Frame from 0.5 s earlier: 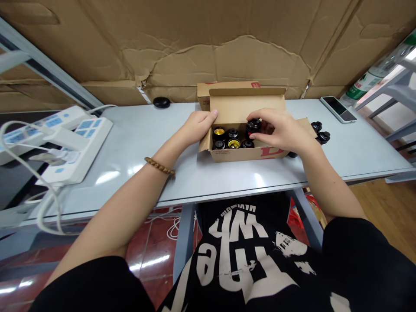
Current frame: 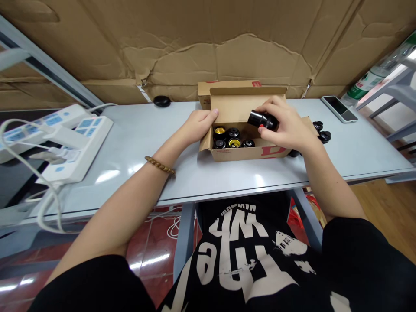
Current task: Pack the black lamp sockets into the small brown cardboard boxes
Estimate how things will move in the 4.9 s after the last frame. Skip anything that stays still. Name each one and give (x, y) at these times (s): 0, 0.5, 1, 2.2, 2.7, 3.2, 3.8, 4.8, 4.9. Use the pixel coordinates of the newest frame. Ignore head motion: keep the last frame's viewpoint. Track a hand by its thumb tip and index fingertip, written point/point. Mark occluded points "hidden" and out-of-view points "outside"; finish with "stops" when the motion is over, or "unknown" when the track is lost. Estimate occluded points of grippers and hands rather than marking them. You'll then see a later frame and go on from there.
black lamp socket with red switch: (263, 120) (252, 129) (247, 133) stops
black lamp socket with red switch: (317, 126) (317, 126) (317, 126) hidden (309, 111) (292, 102) (259, 126) (260, 125) (261, 123)
right hand: (260, 130)/(253, 117) (253, 136)/(247, 127) (255, 136)/(259, 140) (307, 128)/(301, 129) (307, 115)/(305, 115) (280, 119)/(279, 95) (250, 137)/(247, 124) (251, 136)/(245, 121) (251, 133)/(245, 119)

